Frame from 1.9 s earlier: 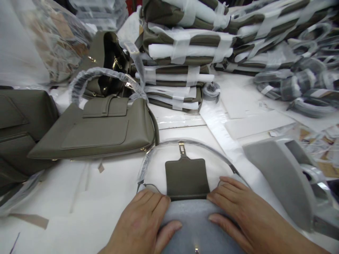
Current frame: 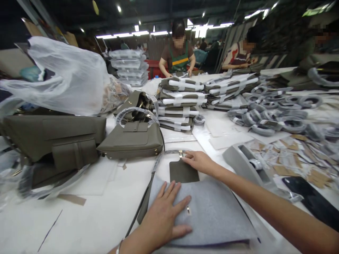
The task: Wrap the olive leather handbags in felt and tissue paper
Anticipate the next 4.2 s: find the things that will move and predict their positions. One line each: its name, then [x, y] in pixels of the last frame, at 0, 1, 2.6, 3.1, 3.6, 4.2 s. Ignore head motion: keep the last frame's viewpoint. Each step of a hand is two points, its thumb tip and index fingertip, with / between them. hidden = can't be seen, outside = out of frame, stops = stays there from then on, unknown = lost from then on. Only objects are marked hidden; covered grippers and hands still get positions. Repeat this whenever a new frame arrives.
grey felt sheet: [199, 210] [192, 203] hidden hidden [193, 204] [195, 191]
white rectangular foam pad: hidden hidden hidden [226, 142] [222, 125] [183, 210]
left hand: [188, 234]/[191, 198] [185, 235]/[190, 220] unknown
right hand: [184, 159]/[183, 155] [195, 216]/[184, 212] [194, 206]/[191, 205] [234, 144]/[231, 138] [242, 133]/[231, 120] [204, 235]/[187, 206]

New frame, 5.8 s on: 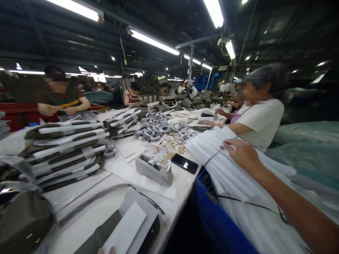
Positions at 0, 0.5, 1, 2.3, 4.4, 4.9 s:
olive leather handbag: [109, 236] [109, 236] [108, 246] [109, 248] hidden hidden
grey felt sheet: [124, 226] [124, 226] outside [117, 246] hidden hidden
white foam tube: hidden [261, 161] [216, 218] outside hidden hidden
right hand: [224, 145]/[222, 144] [272, 159]/[270, 162] [234, 228]/[221, 214] [148, 233]/[133, 238] unknown

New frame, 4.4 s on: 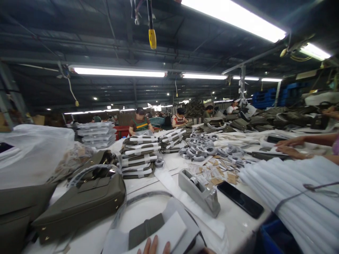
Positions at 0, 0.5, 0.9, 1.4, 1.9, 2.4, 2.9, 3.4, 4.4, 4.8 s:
olive leather handbag: hidden hidden hidden [140, 223] [141, 226] [141, 225] [143, 223] [144, 240] outside outside
grey felt sheet: hidden hidden hidden [122, 227] [123, 227] [123, 225] [128, 218] [143, 243] outside outside
white rectangular foam pad: hidden hidden hidden [125, 214] [125, 218] [124, 217] [128, 213] [141, 237] outside outside
white foam tube: hidden hidden hidden [137, 226] [139, 227] [139, 225] [142, 221] outside outside outside
translucent tissue paper strip: hidden hidden hidden [180, 198] [183, 200] [181, 209] [177, 233] [185, 249] [160, 196] [155, 205]

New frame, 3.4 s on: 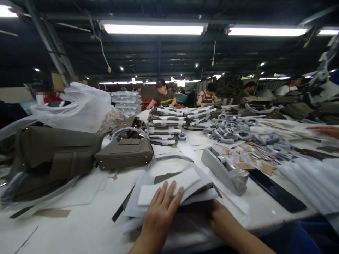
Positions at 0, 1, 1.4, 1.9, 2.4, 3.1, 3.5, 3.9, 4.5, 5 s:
olive leather handbag: [169, 190] [165, 202] [164, 200] [163, 197] [165, 200] [166, 195] [164, 195] [163, 193] stops
grey felt sheet: [168, 192] [166, 209] [165, 204] [163, 201] [165, 204] [164, 196] [163, 196] [163, 197] stops
white rectangular foam pad: [169, 188] [167, 206] [167, 203] [165, 199] [166, 202] [165, 192] [165, 192] [165, 196] [168, 199] [166, 196]
white foam tube: [151, 219] [139, 244] [140, 241] [143, 237] [143, 237] [144, 224] [142, 225] [143, 228] [143, 227] [146, 227]
translucent tissue paper strip: [204, 208] [183, 164] [183, 169] [201, 217] [199, 218] [193, 198] [195, 206] [197, 210] [198, 209] [200, 208]
left hand: [168, 203]/[183, 191] [175, 223]/[183, 209] [171, 220]/[182, 205] [173, 214]/[179, 200] [172, 218]/[189, 205] [168, 212]/[186, 193] [169, 212]/[187, 195] [176, 209]/[189, 199] [180, 213]/[190, 201] [180, 213]/[189, 199]
right hand: [207, 211]/[204, 211] [174, 167]/[177, 169] [179, 174]/[179, 172] [201, 219]/[188, 209] [221, 208]/[211, 196] [209, 216]/[208, 215] [231, 242]/[219, 228] [174, 181]/[167, 173] [178, 179]/[181, 184] [203, 239]/[190, 193]

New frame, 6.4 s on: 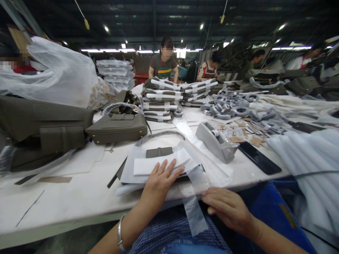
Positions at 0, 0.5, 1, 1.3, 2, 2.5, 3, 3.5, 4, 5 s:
translucent tissue paper strip: [195, 182] [188, 177] [187, 184] [187, 186] [185, 175] [185, 174] [187, 174] [183, 167] [188, 179] [189, 186]
left hand: [168, 177]/[183, 167] [169, 177]/[180, 165] [169, 178]/[181, 166] [169, 177]/[181, 166] [179, 178]/[181, 165] [178, 177]/[182, 165] [178, 177]/[182, 165] [177, 175]/[181, 164] stops
right hand: [208, 207]/[201, 199] [196, 181]/[186, 177] [196, 189]/[184, 186] [195, 189]/[183, 186] [191, 189]/[183, 185] [202, 202]/[188, 196] [200, 210]/[188, 201] [192, 174]/[182, 166] [194, 191]/[198, 175] [208, 207]/[194, 207]

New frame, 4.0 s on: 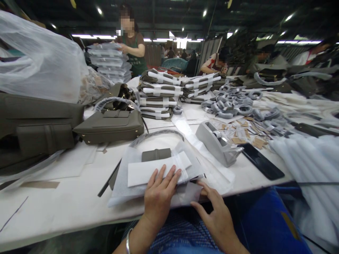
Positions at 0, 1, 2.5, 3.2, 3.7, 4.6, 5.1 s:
translucent tissue paper strip: [188, 187] [189, 197] [182, 171] [182, 172] [183, 170] [180, 171] [180, 172]
piece of clear tape: hidden hidden hidden [240, 143] [242, 164] [173, 163] [175, 163]
left hand: [175, 183]/[181, 171] [175, 181]/[182, 171] [168, 182]/[179, 170] [168, 181]/[179, 170] [170, 181]/[181, 170] [174, 181]/[179, 170] [176, 184]/[180, 173]
right hand: [194, 201]/[199, 183] [211, 224]/[195, 224] [225, 137]/[224, 135] [240, 132]/[240, 139] [241, 158]/[242, 165] [177, 165]/[164, 160] [176, 164]/[172, 161]

